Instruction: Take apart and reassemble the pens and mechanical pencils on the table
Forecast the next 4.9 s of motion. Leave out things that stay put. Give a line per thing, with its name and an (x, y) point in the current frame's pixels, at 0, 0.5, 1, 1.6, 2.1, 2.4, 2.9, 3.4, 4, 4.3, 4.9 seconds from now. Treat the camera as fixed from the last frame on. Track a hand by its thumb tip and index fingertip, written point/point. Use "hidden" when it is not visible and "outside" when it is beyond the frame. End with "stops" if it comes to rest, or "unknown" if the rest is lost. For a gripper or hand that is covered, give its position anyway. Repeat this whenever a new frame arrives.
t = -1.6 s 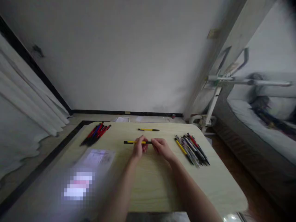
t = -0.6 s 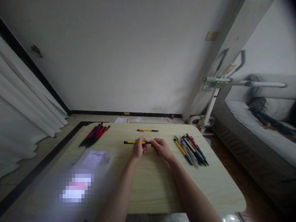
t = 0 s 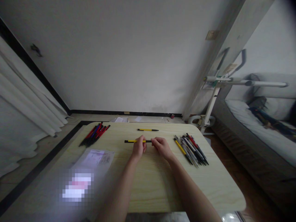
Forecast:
yellow pen barrel with black clicker: (136, 141) (136, 141) (136, 141) (136, 141) (136, 141) (136, 141) (142, 131) (143, 130) (140, 135) stops
black pen grip and tip section: (149, 141) (149, 141) (149, 140) (149, 140) (149, 140) (149, 140) (154, 134) (155, 133) (152, 136) (150, 137) (151, 139)
right hand: (152, 139)/(153, 146) (152, 139)/(152, 146) (151, 140)/(152, 143) (153, 139)/(152, 146) (152, 140)/(151, 144) (152, 141)/(150, 140) (158, 135)/(156, 138) (159, 134)/(157, 137) (156, 137)/(154, 138) (153, 137)/(151, 142) (154, 137)/(152, 143)

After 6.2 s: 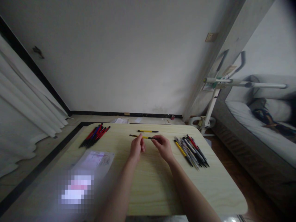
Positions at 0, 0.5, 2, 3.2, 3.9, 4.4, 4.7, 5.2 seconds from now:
yellow pen barrel with black clicker: (139, 137) (141, 138) (141, 137) (136, 136) (128, 134) (130, 135) (133, 135) (138, 136)
black pen grip and tip section: (151, 138) (153, 138) (153, 138) (158, 137) (152, 143) (152, 146) stops
thin pen ink refill: hidden hidden hidden (149, 136) (132, 130) (142, 133) (147, 136) (150, 138)
left hand: (142, 135)/(143, 143) (143, 136)/(143, 143) (143, 135)/(145, 139) (138, 134)/(140, 138) (126, 133)/(129, 135) (133, 132)/(136, 137) (138, 134)/(140, 138) (142, 135)/(143, 139)
right hand: (153, 140)/(153, 139) (154, 141)/(153, 137) (153, 140)/(152, 139) (156, 137)/(156, 136) (153, 145)/(151, 142) (151, 147)/(151, 144) (153, 140)/(153, 138) (154, 140)/(154, 139)

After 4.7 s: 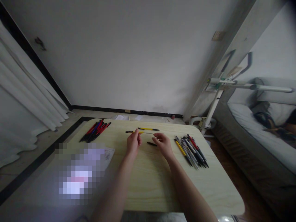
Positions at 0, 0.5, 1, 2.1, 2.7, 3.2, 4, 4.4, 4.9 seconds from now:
yellow pen barrel with black clicker: (134, 132) (139, 133) (139, 133) (138, 133) (137, 133) (136, 133) (135, 133) (132, 133) (128, 132)
left hand: (139, 131)/(140, 135) (143, 132)/(144, 137) (143, 132)/(144, 137) (142, 132)/(144, 133) (141, 131)/(142, 133) (140, 132)/(141, 133) (139, 131)/(141, 133) (136, 130)/(138, 133) (130, 130)/(133, 131)

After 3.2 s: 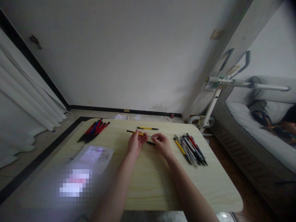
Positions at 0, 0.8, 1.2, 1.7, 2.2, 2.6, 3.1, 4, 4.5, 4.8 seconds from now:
yellow pen barrel with black clicker: (136, 133) (135, 133) (131, 132) (127, 132) (126, 133) (126, 132) (127, 132) (129, 133) stops
thin pen ink refill: (149, 136) (149, 135) (147, 135) (142, 132) (137, 129) (132, 128) (134, 130) (133, 136) stops
left hand: (139, 131)/(141, 133) (138, 130)/(140, 133) (135, 130)/(137, 132) (129, 129)/(133, 131) (125, 131)/(129, 130) (124, 131)/(127, 130) (126, 130)/(130, 130) (127, 129)/(131, 132) stops
right hand: (153, 138)/(153, 138) (155, 137)/(155, 137) (155, 136)/(155, 137) (155, 136)/(155, 137) (155, 136)/(155, 137) (153, 139)/(151, 139) (151, 142)/(150, 141) stops

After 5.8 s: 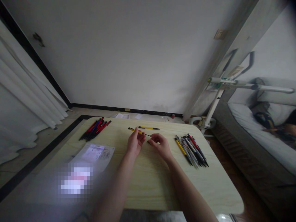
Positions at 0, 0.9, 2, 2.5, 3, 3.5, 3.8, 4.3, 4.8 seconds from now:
yellow pen barrel with black clicker: (137, 131) (140, 131) (137, 131) (132, 130) stops
thin pen ink refill: (148, 136) (150, 137) (149, 136) (148, 136) (147, 137) (148, 142) (147, 143) stops
right hand: (150, 141)/(150, 138) (151, 139)/(151, 138) (154, 139)/(152, 139) (154, 139)/(152, 140) (153, 140)/(152, 140) (153, 143)/(152, 143) (153, 145)/(152, 144) stops

